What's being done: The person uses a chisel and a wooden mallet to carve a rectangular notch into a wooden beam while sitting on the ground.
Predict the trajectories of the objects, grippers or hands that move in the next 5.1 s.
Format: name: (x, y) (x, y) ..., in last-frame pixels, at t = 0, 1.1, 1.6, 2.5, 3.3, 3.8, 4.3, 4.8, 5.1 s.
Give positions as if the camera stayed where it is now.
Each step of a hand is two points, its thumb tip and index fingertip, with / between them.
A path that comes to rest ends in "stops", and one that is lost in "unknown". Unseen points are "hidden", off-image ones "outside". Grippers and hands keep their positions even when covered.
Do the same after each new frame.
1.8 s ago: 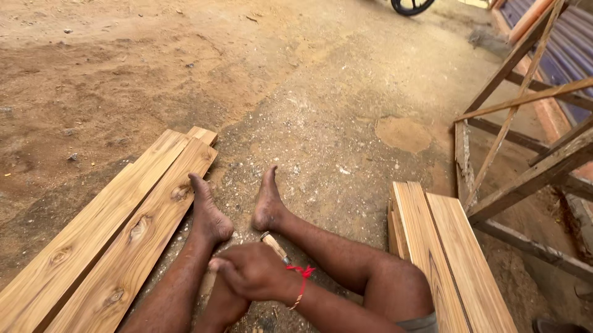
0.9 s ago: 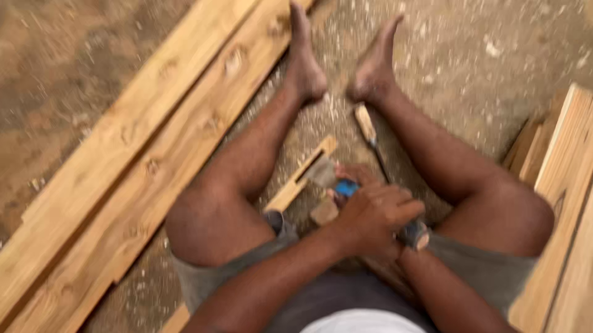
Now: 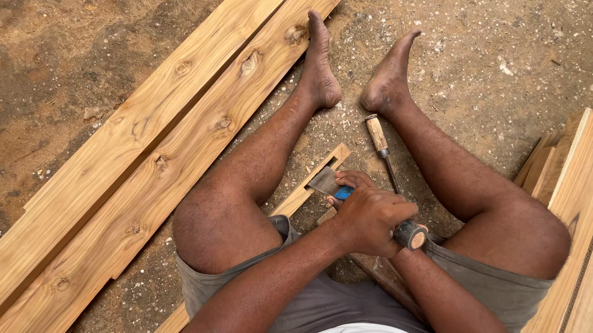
wide chisel with blue band and metal-ringed handle: (366, 206) (340, 176) (334, 170) (324, 160) (319, 162) (313, 160) (312, 158) (318, 160) (342, 155)
left hand: (420, 227)/(408, 217) (362, 179)/(368, 160) (372, 141)/(377, 97) (325, 1)/(323, 53) (328, 2)/(326, 46) (338, 6)/(328, 48) (345, 49)/(332, 66) (360, 169)/(336, 167) (383, 170)/(362, 168)
right hand: (337, 202)/(342, 171) (323, 151)/(322, 145) (302, 173)/(312, 163) (379, 177)/(372, 171) (432, 52)/(397, 63) (453, 20)/(402, 50) (439, 39)/(392, 65) (363, 210)/(357, 195) (364, 211)/(359, 201)

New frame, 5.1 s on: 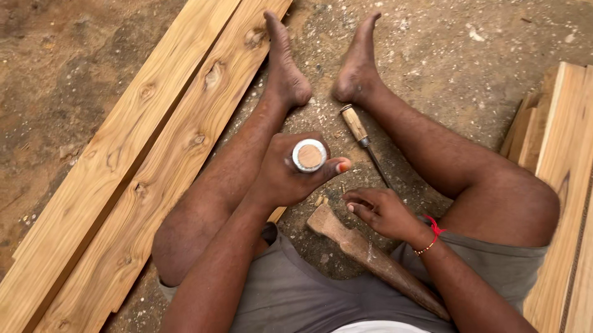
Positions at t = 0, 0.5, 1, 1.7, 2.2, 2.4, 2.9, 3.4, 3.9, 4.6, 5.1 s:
wide chisel with blue band and metal-ringed handle: (307, 157) (316, 161) (322, 169) hidden hidden hidden hidden (315, 174) (316, 176) (318, 179) hidden
left hand: (349, 166)/(329, 167) (353, 170)/(330, 172) (357, 179)/(335, 177) (326, 190)/(326, 165) (325, 180)/(325, 155) (328, 186)/(327, 165) (327, 186)/(324, 155) (339, 171)/(333, 136) (311, 140)/(300, 132) (336, 186)/(335, 151) (331, 174)/(331, 146)
right hand: (350, 206)/(345, 196) (350, 210)/(346, 200) (360, 182)/(352, 173) (275, 165)/(265, 162) (252, 185)/(261, 174) (273, 164)/(277, 151) (266, 177)/(260, 167) (277, 171)/(279, 161) (266, 159)/(258, 144) (270, 182)/(274, 168) (268, 179)/(276, 173)

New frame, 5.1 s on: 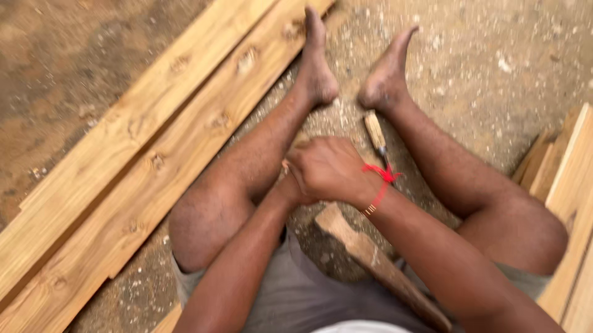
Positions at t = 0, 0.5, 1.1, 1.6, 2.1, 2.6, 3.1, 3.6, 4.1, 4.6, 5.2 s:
wide chisel with blue band and metal-ringed handle: hidden hidden hidden hidden hidden hidden hidden (345, 116) (394, 188) (357, 155) (345, 158)
left hand: (347, 174)/(352, 147) (361, 173)/(367, 150) (364, 173)/(369, 139) (359, 174)/(359, 165) (359, 177)/(364, 144) (366, 173)/(369, 137) (317, 5)/(319, 4) (368, 139)/(353, 102) (430, 190)/(407, 177) (369, 152)/(359, 151) (366, 149)/(352, 153)
right hand: (291, 168)/(299, 163) (331, 161)/(325, 150) (307, 146)/(312, 143) (312, 137)/(315, 134) (296, 157)/(304, 152) (314, 152)/(309, 143) (304, 157)/(310, 153) (367, 153)/(360, 117) (375, 86)/(404, 28) (359, 89)/(403, 17) (351, 83)/(374, 32)

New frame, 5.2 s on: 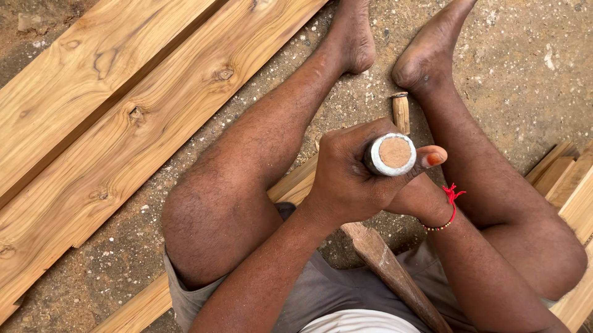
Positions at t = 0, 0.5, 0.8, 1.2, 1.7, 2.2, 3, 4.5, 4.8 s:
wide chisel with blue band and metal-ringed handle: (380, 157) (381, 157) (390, 165) (356, 167) (373, 172) (386, 174) (375, 172) (384, 175) (371, 170)
left hand: (426, 164)/(403, 163) (436, 161)/(410, 160) (447, 169)/(419, 167) (415, 182)/(403, 144) (447, 186)/(426, 154) (442, 177)/(431, 160) (444, 180)/(424, 168) (425, 175)/(413, 164) (419, 175)/(409, 152)
right hand: (401, 58)/outside (380, 115)/(391, 86) (414, 122)/(400, 113) (347, 175)/(345, 160) (370, 191)/(372, 175) (374, 189)/(374, 176) (372, 191)/(364, 178) (407, 36)/outside (375, 204)/(372, 156)

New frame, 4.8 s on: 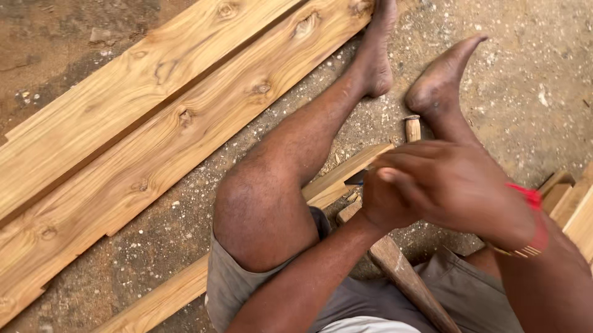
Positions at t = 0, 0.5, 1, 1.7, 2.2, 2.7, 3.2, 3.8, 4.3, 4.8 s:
wide chisel with blue band and metal-ringed handle: (387, 180) (387, 184) (374, 151) (394, 142) (394, 141) (398, 141) (401, 155) (403, 167) (426, 169) (426, 173)
left hand: (431, 186)/(422, 165) (428, 183)/(415, 180) (419, 143)/(400, 151) (435, 139)/(417, 148) (434, 138)/(417, 147) (438, 136)/(421, 146) (426, 157)/(415, 138) (443, 174)/(432, 154) (483, 172)/(472, 162) (480, 173)/(465, 164)
right hand: (399, 198)/(397, 157) (412, 159)/(395, 148) (467, 148)/(454, 140) (454, 160)/(449, 145) (457, 160)/(453, 145) (463, 155)/(460, 139) (507, 119)/(513, 87) (405, 166)/(415, 163) (421, 174)/(418, 163) (409, 172)/(404, 161)

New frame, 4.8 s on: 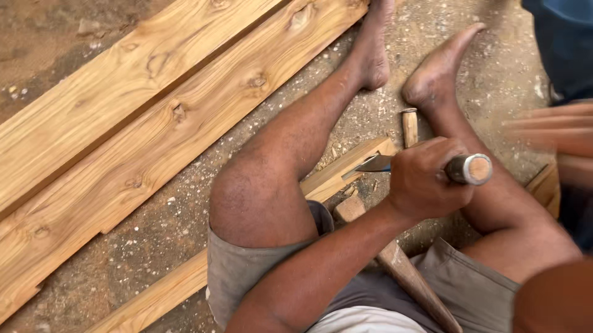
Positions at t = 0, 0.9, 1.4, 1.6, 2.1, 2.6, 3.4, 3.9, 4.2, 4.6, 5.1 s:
wide chisel with blue band and metal-ringed handle: (423, 166) (418, 167) (408, 165) (397, 166) (366, 166) (377, 162) (399, 153) (398, 154) (405, 155) (473, 199) (438, 179)
left hand: (478, 166)/(462, 157) (461, 170)/(454, 157) (462, 160)/(448, 157) (453, 167)/(443, 158) (395, 160)/(391, 143) (368, 159)/(370, 136) (430, 162)/(408, 163) (431, 164)/(408, 165) (439, 161)/(422, 159) (536, 206)/(507, 198) (495, 189)/(471, 186)
right hand: (406, 166)/(401, 155) (402, 170)/(404, 157) (399, 155)/(407, 150) (410, 165)/(414, 156) (378, 160)/(393, 163) (355, 155)/(371, 146) outside outside outside outside/(575, 154) outside/(547, 150)

